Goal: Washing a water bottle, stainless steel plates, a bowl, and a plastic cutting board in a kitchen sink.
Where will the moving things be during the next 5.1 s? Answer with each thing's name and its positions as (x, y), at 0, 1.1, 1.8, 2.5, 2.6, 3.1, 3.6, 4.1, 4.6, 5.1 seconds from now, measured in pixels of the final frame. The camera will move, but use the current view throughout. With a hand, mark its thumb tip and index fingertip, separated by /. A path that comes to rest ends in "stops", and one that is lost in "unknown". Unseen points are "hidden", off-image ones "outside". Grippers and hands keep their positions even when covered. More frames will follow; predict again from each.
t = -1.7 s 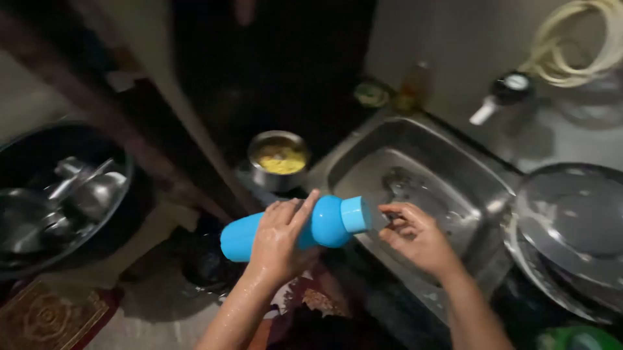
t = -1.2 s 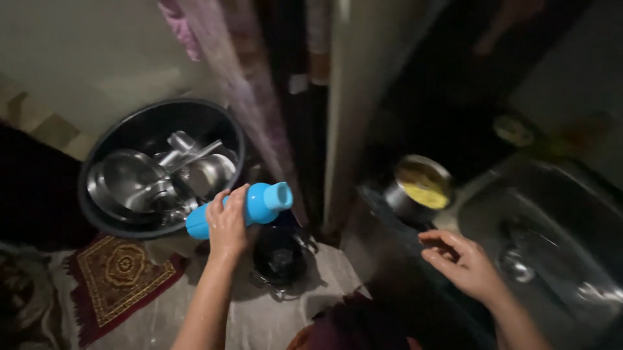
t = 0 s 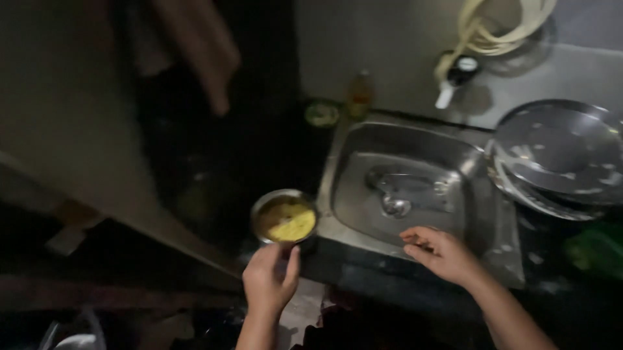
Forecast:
flat steel cutter with hinged blade: (409, 190) (387, 191) (386, 170) (409, 160) (405, 167) (397, 168) (425, 162) (394, 163) (383, 155) (408, 177)
black tap knob: (463, 67) (441, 55) (443, 64) (452, 71) stops
left hand: (293, 248)/(288, 244) (358, 189)/(353, 200) (396, 147)/(391, 158) (406, 122)/(398, 126) (406, 129)/(401, 133) (405, 136)/(384, 147) (377, 145)/(390, 146) (350, 149)/(360, 146) (337, 138)/(344, 136) (420, 140)/(402, 149)
right hand: (407, 248)/(401, 236) (418, 68)/(434, 57) (432, 89)/(426, 61) (423, 139)/(428, 130) (414, 156)/(416, 158) (411, 171)/(410, 170) (384, 157)/(388, 142) (400, 162)/(427, 148) (399, 171)/(414, 144) (425, 195)/(425, 202)

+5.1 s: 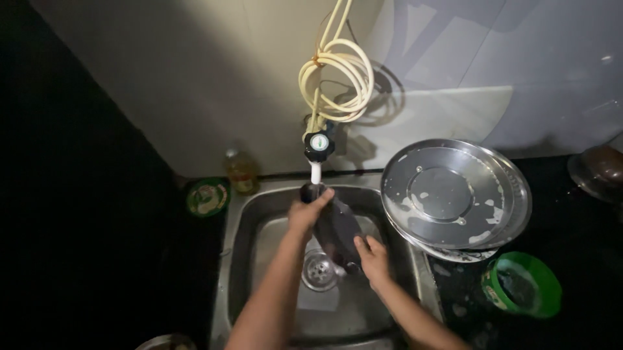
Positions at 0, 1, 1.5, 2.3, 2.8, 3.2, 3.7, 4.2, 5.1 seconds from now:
flat steel cutter with hinged blade: (334, 226) (327, 231) (296, 219) (298, 237) (319, 233) (334, 230) (314, 256) (323, 263) (269, 243)
left hand: (330, 193)/(319, 199) (289, 194)/(299, 215) (236, 213)/(250, 214) (266, 251)/(290, 256) (264, 246)/(287, 238) (271, 243)/(291, 234) (295, 240)/(315, 248) (287, 246)/(305, 255) (208, 267)/(230, 267)
right hand: (356, 238)/(360, 241) (304, 205)/(316, 203) (319, 203)/(319, 197) (297, 194)/(294, 197) (313, 246)/(315, 217) (305, 240)/(312, 214) (308, 243)/(315, 240) (313, 206)/(306, 205) (317, 204)/(324, 215)

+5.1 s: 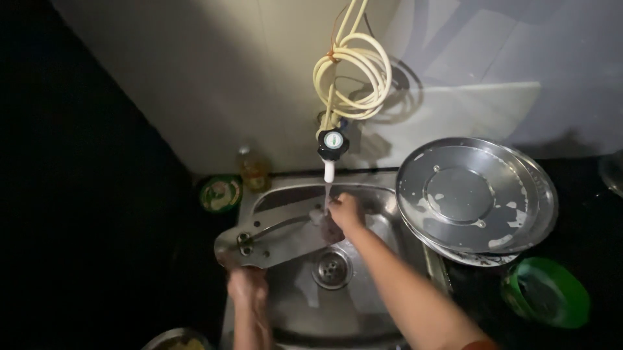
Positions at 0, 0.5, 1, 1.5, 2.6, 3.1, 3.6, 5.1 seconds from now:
flat steel cutter with hinged blade: (279, 234) (337, 226) (340, 235) (332, 234) (265, 91) outside outside hidden
black tap knob: (333, 142) (333, 142) (357, 145) (370, 149) stops
left hand: (220, 257)/(241, 257) (318, 197)/(324, 196) (325, 196)/(327, 196) (298, 178)/(305, 178) (153, 138)/(88, 88) (93, 117)/outside (93, 110)/outside (105, 109)/outside
right hand: (327, 197)/(334, 208) (348, 179)/(342, 176) (339, 148)/(357, 124) (360, 219)/(366, 184) (301, 101)/(319, 113) outside outside outside

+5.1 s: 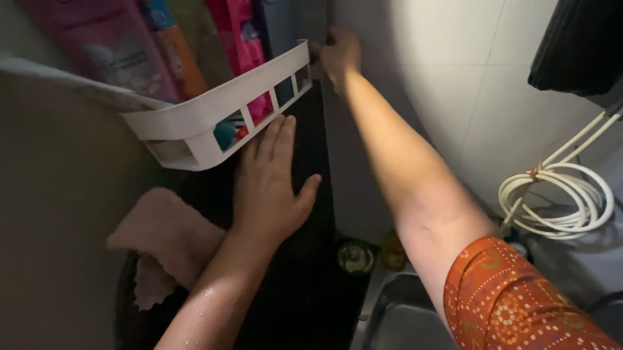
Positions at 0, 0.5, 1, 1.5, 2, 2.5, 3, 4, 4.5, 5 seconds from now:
stack of steel plates: outside outside outside outside outside (524, 343) outside outside outside outside
flat round steel lid: hidden hidden hidden hidden hidden outside outside outside (511, 345) (488, 319)
left hand: (315, 178)/(286, 116) (311, 177)/(281, 117) (365, 245)/(335, 190) (452, 310)/(438, 300) (522, 325)/(531, 334) (439, 322)/(456, 320) outside outside outside outside
right hand: (307, 45)/(315, 43) (324, 57)/(330, 50) outside outside outside outside/(599, 349) outside outside outside/(578, 349) (518, 332)/(527, 324)

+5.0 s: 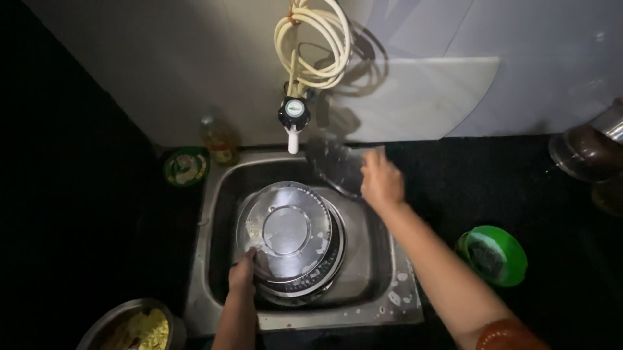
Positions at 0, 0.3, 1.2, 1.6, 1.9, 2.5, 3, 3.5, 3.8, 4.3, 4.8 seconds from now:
black tap knob: (294, 111) (294, 111) (294, 111) (294, 111) (294, 111) (294, 111) (294, 111) (294, 111) (294, 111) (295, 103) (296, 95)
stack of steel plates: (289, 238) (291, 239) (251, 209) stops
flat round steel lid: (343, 167) (355, 185) stops
white plastic cutting board: (404, 99) (404, 99) (411, 101) (418, 98) (415, 92) (453, 87) (469, 118) (376, 211) (318, 267) (292, 259) (282, 255)
left hand: (252, 248)/(254, 257) (254, 249)/(258, 258) (266, 247)/(236, 242) (339, 140)/(317, 126) (334, 105)/(308, 105) (388, 107)/(334, 100) (352, 132)/(343, 125) (264, 239)/(286, 242) (219, 277)/(245, 288) (225, 274)/(247, 271) (212, 275)/(232, 279)
right hand: (364, 169)/(369, 159) (366, 159)/(369, 148) (397, 87)/(412, 54) (471, 86)/(499, 74) (474, 84)/(481, 82) (496, 86)/(519, 83) (524, 115)/(538, 101) (452, 133)/(459, 121) (350, 162)/(353, 139) (289, 113)/(298, 91) (308, 122)/(302, 126)

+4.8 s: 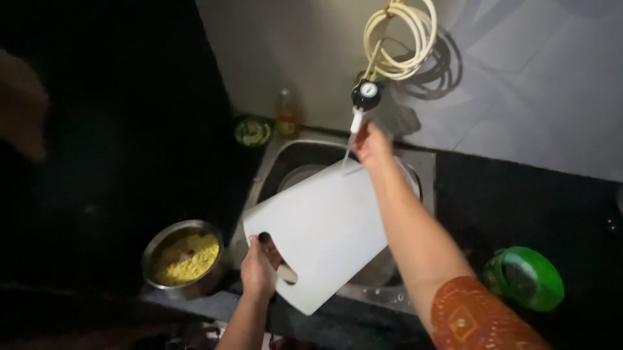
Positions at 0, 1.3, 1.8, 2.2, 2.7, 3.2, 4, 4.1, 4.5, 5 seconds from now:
black tap knob: (367, 92) (367, 92) (371, 99) (373, 96) (380, 94) stops
white plastic cutting board: (321, 233) (325, 231) (326, 231) (326, 230) (316, 220) (314, 219) (321, 229) stops
soapy scrub pad: (518, 279) (518, 279) (518, 274) (519, 269) (519, 264) (526, 261) (363, 225) (319, 240) (380, 190) (371, 190)
left hand: (252, 237)/(268, 246) (260, 243)/(271, 242) (260, 243)/(271, 244) (262, 240)/(274, 240) (261, 234)/(266, 231) (264, 234)/(266, 232) (264, 246)/(266, 248) stops
right hand: (367, 125)/(361, 127) (306, 232)/(318, 199) (375, 114)/(376, 86) (353, 103)/(373, 86) (522, 250)/(525, 245) (520, 253)/(530, 246) (344, 233)/(348, 218) (299, 268)/(303, 241) (353, 199)/(366, 185) (347, 196)/(365, 180)

